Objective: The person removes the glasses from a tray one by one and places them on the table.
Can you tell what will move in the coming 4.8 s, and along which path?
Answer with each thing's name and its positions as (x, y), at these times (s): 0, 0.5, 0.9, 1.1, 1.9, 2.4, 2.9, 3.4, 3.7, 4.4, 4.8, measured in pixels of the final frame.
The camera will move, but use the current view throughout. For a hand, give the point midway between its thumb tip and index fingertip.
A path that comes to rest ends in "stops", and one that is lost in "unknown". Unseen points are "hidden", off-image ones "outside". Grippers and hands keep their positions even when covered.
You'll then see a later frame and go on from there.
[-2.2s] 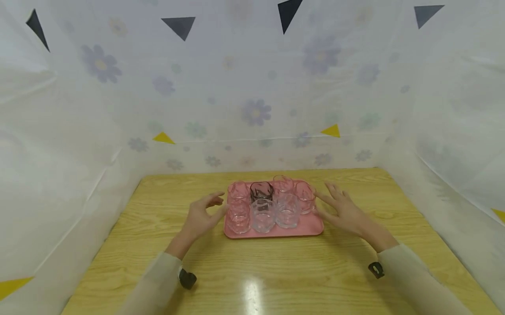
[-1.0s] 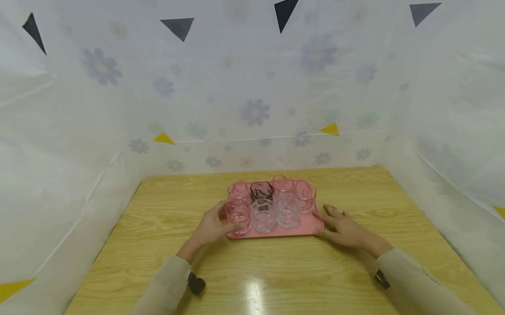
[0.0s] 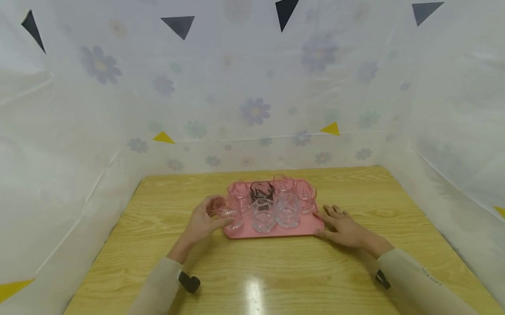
pink tinted glass: (226, 213) (197, 203) (176, 198) (165, 197) (147, 196) (143, 197) stops
left hand: (231, 209) (200, 198) (177, 193) (165, 192) (146, 190) (141, 192) (140, 194) (137, 189) (141, 181) (198, 182) (220, 188)

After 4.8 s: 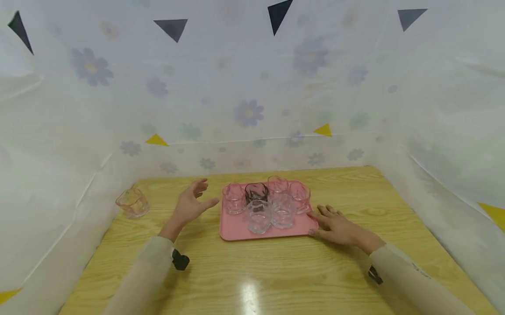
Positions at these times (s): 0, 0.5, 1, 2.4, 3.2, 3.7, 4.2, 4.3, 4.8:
pink tinted glass: (234, 199) (234, 199) (233, 198) (227, 197) (192, 194) (175, 197) (162, 200) stops
left hand: (215, 189) (233, 193) (237, 192) (233, 191) (196, 188) (179, 198) (166, 201) stops

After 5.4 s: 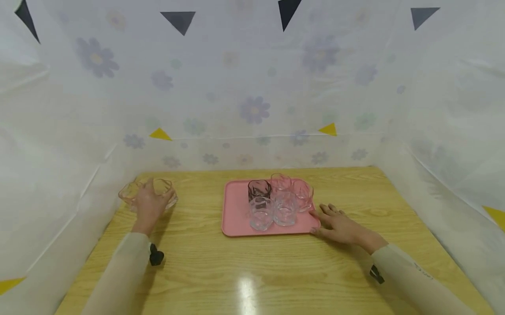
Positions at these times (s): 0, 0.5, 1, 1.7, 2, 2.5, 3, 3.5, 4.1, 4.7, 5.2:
clear glass: (261, 214) (261, 214) (261, 214) (261, 214) (261, 214) (262, 213) (262, 213) (261, 213) (260, 214) (244, 210) (220, 199)
left hand: (165, 184) (176, 178) (213, 186) (251, 208) (256, 212) (260, 212) (262, 212) (264, 212) (263, 213) (247, 209) (222, 196)

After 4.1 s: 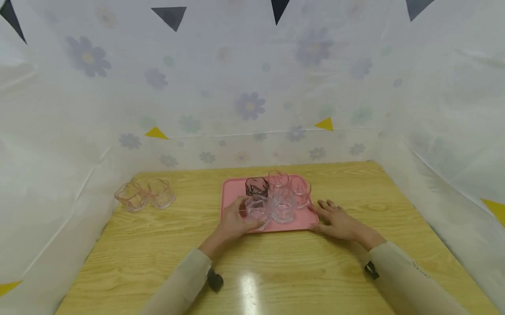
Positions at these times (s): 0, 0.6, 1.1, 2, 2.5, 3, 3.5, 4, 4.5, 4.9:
clear glass: (257, 212) (242, 208) (217, 198) (195, 193) (190, 193) stops
left hand: (260, 211) (245, 207) (219, 195) (197, 188) (193, 189) (188, 189) (188, 189) (188, 187) (185, 181) (210, 178)

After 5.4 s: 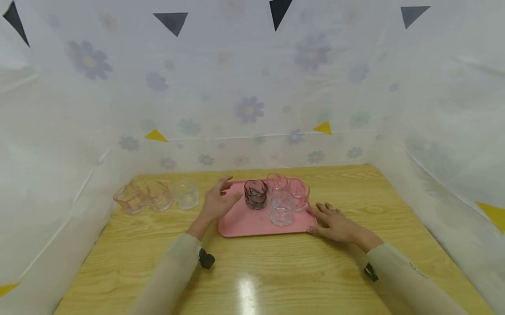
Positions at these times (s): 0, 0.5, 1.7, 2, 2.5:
dark smoky glass: (256, 194) (256, 194) (255, 194) (254, 196) (238, 197)
left hand: (240, 185) (251, 188) (259, 190) (261, 192) (244, 193)

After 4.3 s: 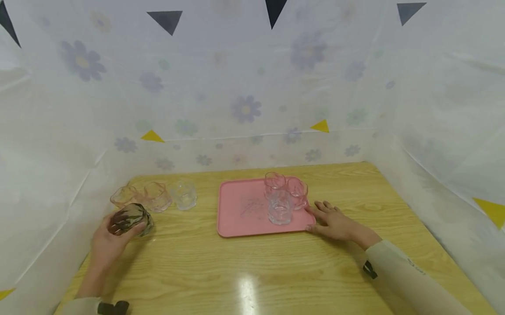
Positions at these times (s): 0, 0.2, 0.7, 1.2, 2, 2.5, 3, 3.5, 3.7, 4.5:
dark smoky glass: (133, 220) (127, 223) (118, 225) stops
left hand: (135, 216) (129, 218) (119, 220) (118, 220) (114, 213) (135, 198) (199, 200) (241, 204) (251, 204) (276, 204)

